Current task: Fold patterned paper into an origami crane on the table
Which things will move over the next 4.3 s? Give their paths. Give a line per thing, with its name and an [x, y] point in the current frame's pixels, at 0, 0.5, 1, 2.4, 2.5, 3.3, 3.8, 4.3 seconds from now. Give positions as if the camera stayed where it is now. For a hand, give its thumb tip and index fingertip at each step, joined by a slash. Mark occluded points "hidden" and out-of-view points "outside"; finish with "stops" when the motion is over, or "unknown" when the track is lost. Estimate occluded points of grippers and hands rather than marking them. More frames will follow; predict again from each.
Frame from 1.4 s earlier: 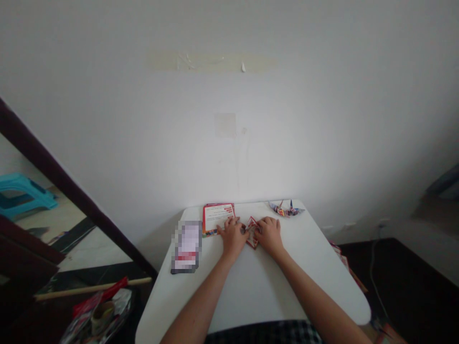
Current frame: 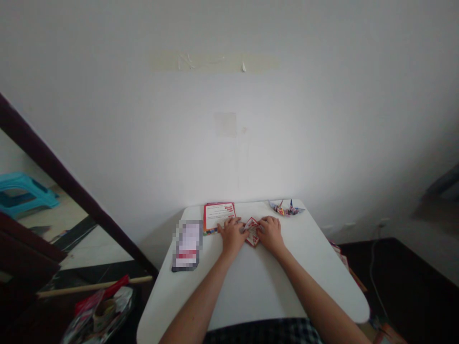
left hand: [246, 231]/[246, 228] [245, 231]/[246, 227] [246, 231]/[246, 228] [253, 241]/[247, 228] [253, 241]/[247, 227] [249, 227]/[248, 224] stops

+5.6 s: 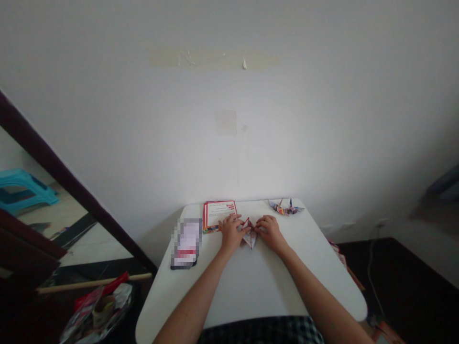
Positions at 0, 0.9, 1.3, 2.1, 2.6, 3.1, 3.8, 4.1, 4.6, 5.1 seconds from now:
left hand: [248, 229]/[245, 226] [245, 223]/[246, 223] [249, 228]/[247, 226] [247, 226]/[248, 228] [246, 224]/[247, 224] [247, 226]/[249, 225] [241, 221]/[243, 220] [243, 220]/[243, 218] [244, 224]/[245, 224] [243, 229]/[245, 226]

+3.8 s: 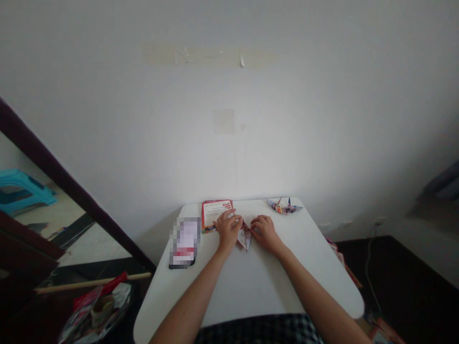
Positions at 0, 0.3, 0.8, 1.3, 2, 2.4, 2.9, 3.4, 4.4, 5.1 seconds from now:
patterned origami paper: [245, 236] [245, 233] [249, 229] [252, 230] [251, 229] [250, 231] stops
left hand: [240, 220]/[242, 220] [241, 219]/[242, 217] [243, 223]/[243, 223] [242, 228]/[244, 225] [243, 231]/[244, 227] [246, 232]/[245, 228] [246, 234]/[245, 229] [243, 232]/[243, 230] stops
right hand: [252, 231]/[250, 231] [254, 228]/[252, 228] [257, 226]/[256, 225] [259, 226]/[258, 224] [258, 226]/[257, 225] [256, 228]/[254, 227] [256, 229]/[254, 227] [253, 231]/[254, 227] stops

